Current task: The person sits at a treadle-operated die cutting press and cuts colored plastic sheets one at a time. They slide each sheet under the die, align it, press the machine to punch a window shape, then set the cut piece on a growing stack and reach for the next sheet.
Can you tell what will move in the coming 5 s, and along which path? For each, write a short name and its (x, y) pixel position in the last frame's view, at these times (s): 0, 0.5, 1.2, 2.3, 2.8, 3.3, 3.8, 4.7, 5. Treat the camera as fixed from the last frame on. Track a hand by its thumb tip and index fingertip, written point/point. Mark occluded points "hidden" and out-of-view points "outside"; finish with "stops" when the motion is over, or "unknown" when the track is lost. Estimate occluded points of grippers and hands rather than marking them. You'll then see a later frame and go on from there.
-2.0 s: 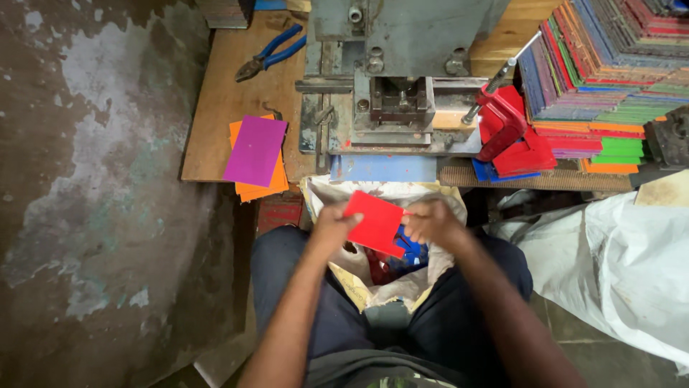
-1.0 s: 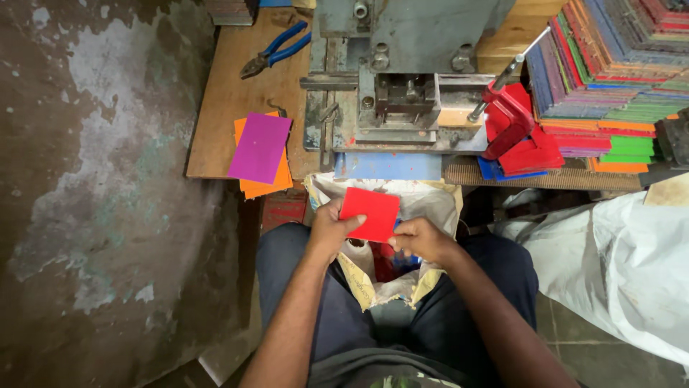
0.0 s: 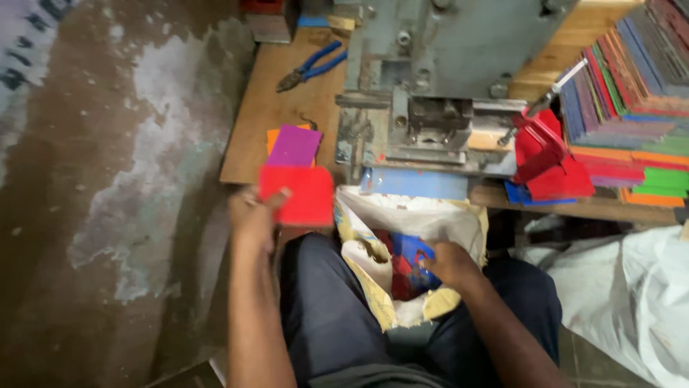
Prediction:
red plastic square: (297, 195) (319, 95) stops
magenta plastic sheet: (294, 150) (294, 150) (286, 150) (340, 129) stops
left hand: (287, 191)/(284, 188) (288, 86)/(277, 90) (301, 177)/(278, 165) (320, 158)/(326, 131) (330, 152)/(334, 122) (327, 150)/(312, 129) (324, 150)/(308, 138) stops
right hand: (422, 265)/(420, 255) (421, 269)/(422, 254) (425, 255)/(422, 246) (385, 191)/(390, 154) (385, 187)/(396, 152) (380, 194)/(399, 150) stops

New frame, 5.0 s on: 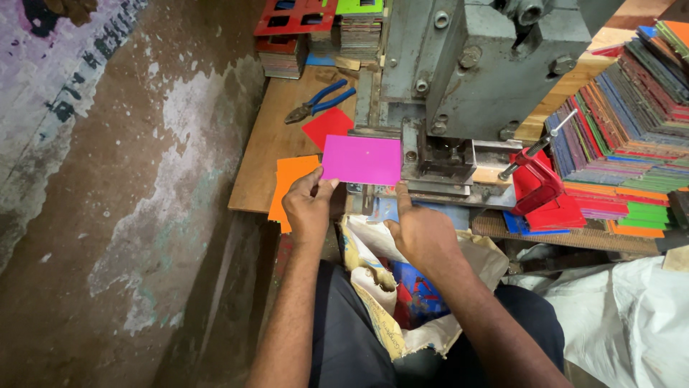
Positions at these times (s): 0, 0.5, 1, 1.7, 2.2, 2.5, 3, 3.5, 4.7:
magenta plastic sheet: (362, 160) (373, 162) (393, 167) (396, 171) (396, 171) (396, 171) (395, 169) (394, 169) (388, 225)
left hand: (333, 179)/(318, 167) (345, 181)/(332, 169) (375, 183)/(366, 173) (392, 184)/(382, 173) (392, 185)/(381, 173) (391, 184)/(380, 173) (386, 182)/(378, 174) (385, 171)/(376, 179) (348, 227)/(347, 231)
right hand: (388, 225)/(406, 181) (397, 225)/(419, 183) (427, 226)/(451, 187) (437, 227)/(467, 190) (435, 228)/(468, 190) (439, 230)/(468, 191) (451, 219)/(476, 190) (445, 218)/(471, 191) (436, 244)/(438, 225)

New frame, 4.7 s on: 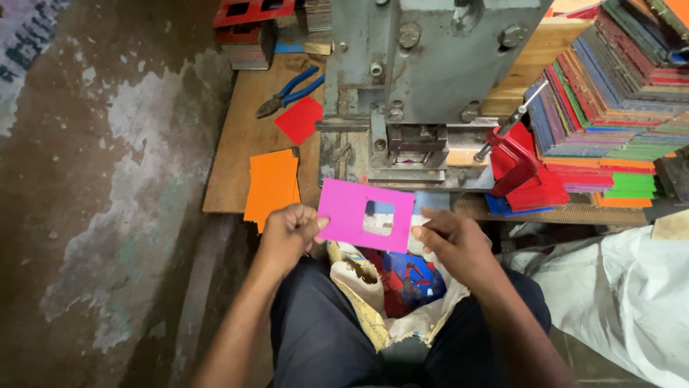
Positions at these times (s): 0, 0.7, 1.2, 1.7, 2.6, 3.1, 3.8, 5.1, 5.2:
magenta plastic sheet: (365, 216) (574, 170) outside outside hidden hidden hidden hidden hidden
orange plastic sheet: (272, 188) (272, 188) (271, 180) (273, 177) (286, 174) (330, 162) (333, 155) stops
left hand: (324, 221)/(324, 225) (307, 205)/(284, 186) (290, 212)/(255, 199) (303, 206)/(263, 190) (282, 209)/(251, 161) (309, 194)/(315, 134) (311, 179)/(305, 129) (306, 176)/(292, 163) (305, 175)/(294, 164)
right hand: (415, 232)/(417, 212) (625, 224)/(616, 227) outside outside (381, 244)/(385, 219) (361, 217)/(369, 172) (363, 215)/(375, 170) (369, 218)/(379, 174) (369, 219)/(379, 177)

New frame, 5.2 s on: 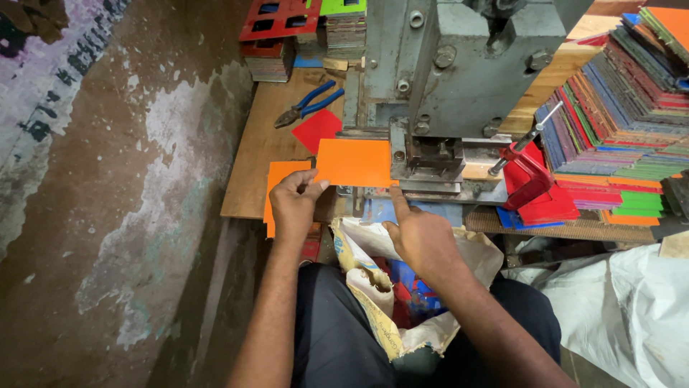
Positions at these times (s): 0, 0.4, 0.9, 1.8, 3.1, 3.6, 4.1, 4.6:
orange plastic sheet: (354, 163) (364, 164) (385, 170) (385, 170) (383, 169) (383, 171) (381, 175) (388, 229)
left hand: (324, 183)/(314, 172) (330, 183)/(325, 171) (375, 184)/(370, 174) (376, 184)/(368, 174) (368, 171)/(361, 170) (375, 172)/(364, 183) (372, 178)/(365, 190) (348, 242)/(345, 245)
right hand: (387, 227)/(398, 188) (392, 225)/(409, 187) (433, 228)/(453, 189) (430, 231)/(453, 187) (433, 226)/(464, 189) (432, 224)/(462, 187) (430, 227)/(458, 188) (436, 251)/(430, 247)

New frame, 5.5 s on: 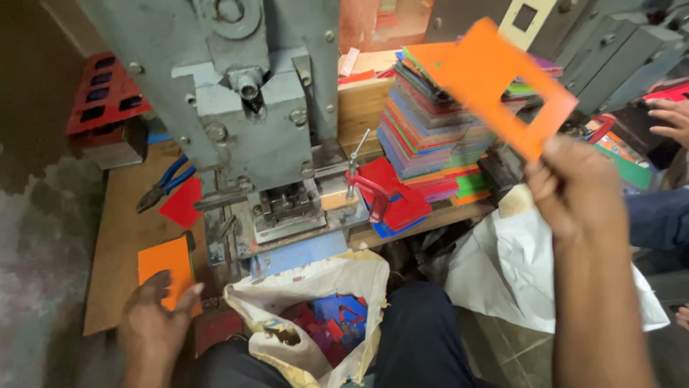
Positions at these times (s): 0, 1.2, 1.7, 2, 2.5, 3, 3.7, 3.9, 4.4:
orange plastic sheet: (167, 269) (169, 273) (171, 273) (177, 263) (178, 259) (172, 244) (224, 232) (227, 231) (221, 229)
left hand: (199, 287)/(166, 274) (186, 306)/(154, 295) (156, 309)/(145, 289) (161, 307)/(144, 291) (208, 275)/(166, 268) (155, 295)/(131, 243) (199, 266)/(205, 219) (203, 264)/(211, 213) (201, 258)/(183, 242)
right hand: (556, 145)/(551, 150) (432, 196)/(427, 209) (299, 342)/(296, 334) (298, 348)/(297, 342) (300, 357)/(300, 350) (286, 306)/(281, 281) (270, 279)/(264, 235) stops

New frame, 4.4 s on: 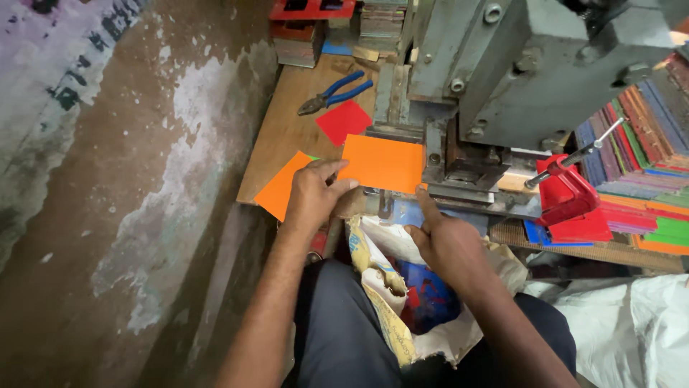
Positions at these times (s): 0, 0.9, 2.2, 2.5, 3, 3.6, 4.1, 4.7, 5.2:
orange plastic sheet: (381, 164) (381, 160) (383, 160) (383, 161) (385, 160) (416, 171) stops
left hand: (355, 183)/(344, 161) (350, 180)/(344, 159) (344, 179)/(337, 159) (345, 177)/(338, 159) (350, 178)/(342, 161) (409, 185)/(399, 170) (407, 186)/(397, 169) stops
right hand: (409, 230)/(423, 188) (411, 230)/(423, 188) (413, 231)/(425, 189) (412, 232)/(425, 189) (415, 231)/(431, 189) (467, 240)/(488, 197) (460, 241)/(486, 196) (458, 243)/(485, 197) (464, 245)/(488, 197)

